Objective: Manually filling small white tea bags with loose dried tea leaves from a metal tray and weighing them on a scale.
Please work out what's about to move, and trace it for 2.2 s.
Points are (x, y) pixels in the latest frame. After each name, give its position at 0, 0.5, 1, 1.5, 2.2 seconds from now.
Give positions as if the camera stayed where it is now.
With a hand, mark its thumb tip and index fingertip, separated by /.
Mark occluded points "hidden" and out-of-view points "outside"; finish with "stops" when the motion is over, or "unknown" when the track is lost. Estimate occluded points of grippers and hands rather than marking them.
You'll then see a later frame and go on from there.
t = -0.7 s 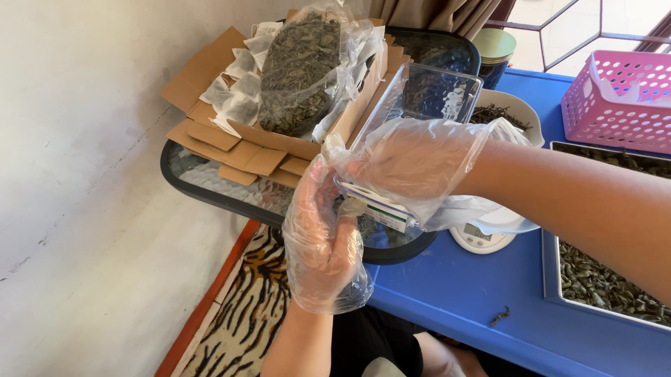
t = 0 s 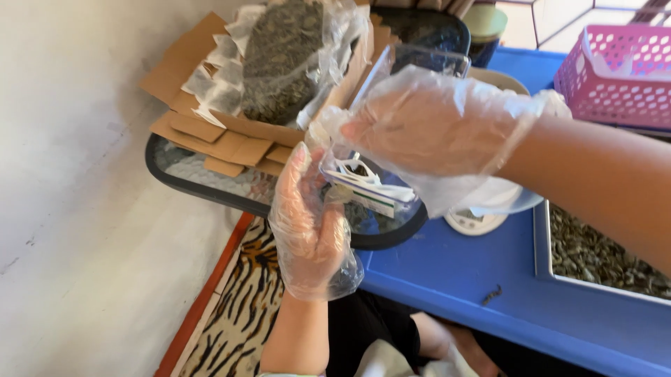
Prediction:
left hand: (329, 201)/(301, 154) (331, 200)/(302, 156) (333, 199)/(300, 158) (354, 282)/(345, 290) (577, 295)/(588, 296)
right hand: (380, 135)/(382, 133) (340, 167)/(346, 156) (420, 152)/(364, 87) (487, 329)/(474, 291) (573, 358)/(553, 337)

